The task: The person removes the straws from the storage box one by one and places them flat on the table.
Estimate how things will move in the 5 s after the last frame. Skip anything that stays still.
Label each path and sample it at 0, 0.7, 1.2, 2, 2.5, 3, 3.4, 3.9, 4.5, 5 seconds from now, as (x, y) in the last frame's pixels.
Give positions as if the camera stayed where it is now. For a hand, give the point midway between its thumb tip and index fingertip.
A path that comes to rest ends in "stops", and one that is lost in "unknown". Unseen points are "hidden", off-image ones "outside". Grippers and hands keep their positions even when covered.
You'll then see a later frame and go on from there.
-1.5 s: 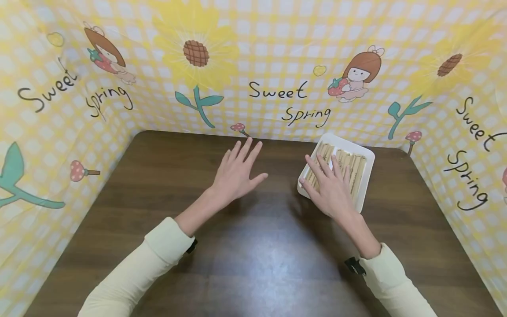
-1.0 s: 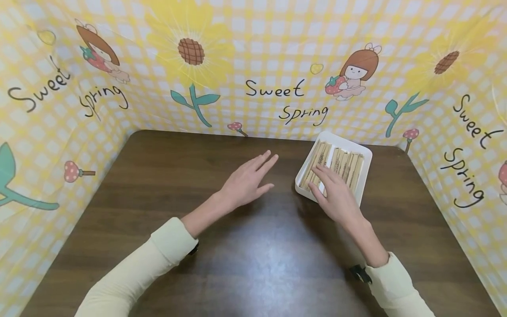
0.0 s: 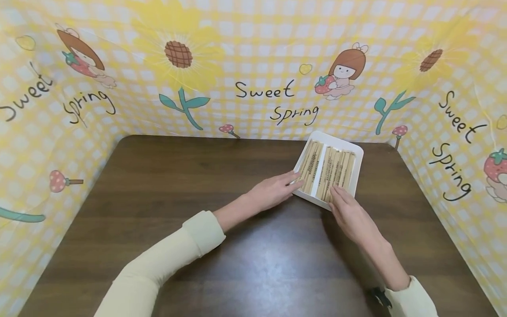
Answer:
white plastic tray: (328, 172) (328, 171) (327, 172) (325, 171) (317, 172) (309, 173) (302, 175) (292, 176) (279, 177) (272, 179)
left hand: (289, 187) (294, 187) (293, 188) (290, 188) (284, 190) (277, 194) (271, 198) (262, 202) (251, 207) (245, 212)
right hand: (322, 197) (327, 205) (329, 203) (328, 203) (321, 205) (315, 207) (309, 208) (302, 210) (291, 211) (286, 213)

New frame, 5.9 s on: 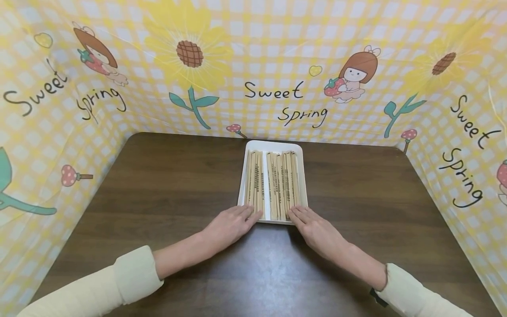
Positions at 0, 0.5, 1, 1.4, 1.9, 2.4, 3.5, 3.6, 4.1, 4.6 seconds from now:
right hand: (286, 217) (287, 217) (281, 215) (283, 193) (281, 183) (280, 181) (270, 181) (269, 182) (269, 181) (278, 174)

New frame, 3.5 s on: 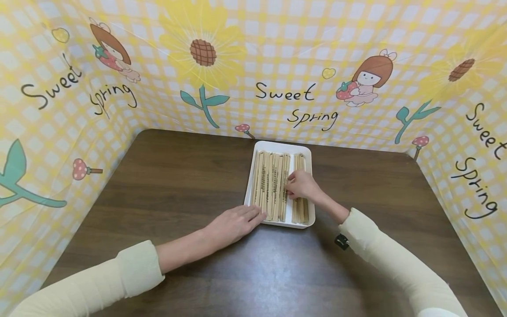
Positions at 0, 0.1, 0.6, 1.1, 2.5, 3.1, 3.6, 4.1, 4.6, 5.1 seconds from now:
paper-wrapped straw: (285, 187) (285, 186) (284, 187) (293, 182) (348, 200) (354, 202) (351, 201) stops
right hand: (277, 183) (277, 183) (276, 182) (285, 176) (338, 195) (343, 198) (339, 196) (329, 190) (295, 184) (282, 183)

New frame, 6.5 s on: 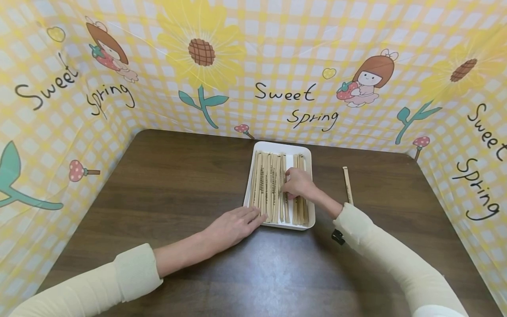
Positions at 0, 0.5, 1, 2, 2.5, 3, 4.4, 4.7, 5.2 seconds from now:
paper-wrapped straw: (285, 188) (284, 188) (292, 183) (335, 184) (355, 198) (356, 203) stops
right hand: (276, 181) (275, 180) (282, 173) (327, 176) (345, 190) (344, 194) (313, 177) (296, 176) (279, 178)

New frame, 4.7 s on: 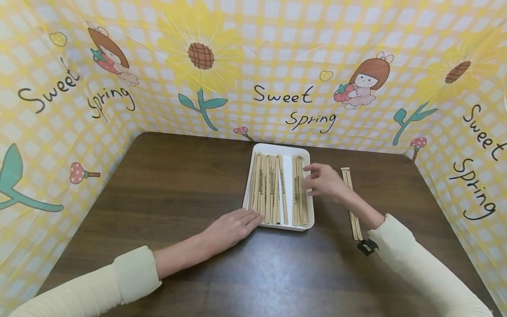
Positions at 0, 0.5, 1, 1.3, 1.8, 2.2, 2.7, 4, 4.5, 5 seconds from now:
paper-wrapped straw: (283, 189) (283, 189) (283, 189) (282, 189) (288, 186) (301, 185) (330, 186) (358, 204) stops
right hand: (295, 177) (278, 179) (274, 182) (274, 182) (279, 179) (293, 175) (320, 178) (347, 195) (346, 194) (329, 187)

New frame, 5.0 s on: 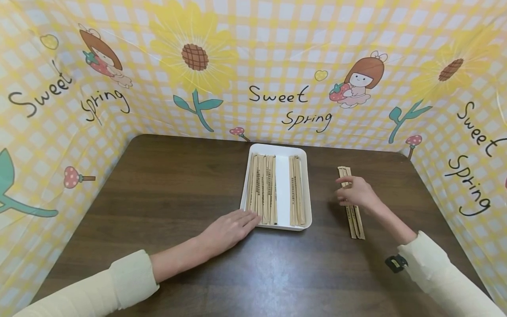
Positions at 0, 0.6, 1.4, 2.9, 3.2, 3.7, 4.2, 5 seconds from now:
paper-wrapped straw: hidden (297, 190) (297, 190) (289, 189) (294, 186) (305, 184) (327, 187) (359, 201)
right hand: (326, 187) (294, 180) (285, 180) (283, 187) (282, 179) (295, 173) (316, 177) (346, 190)

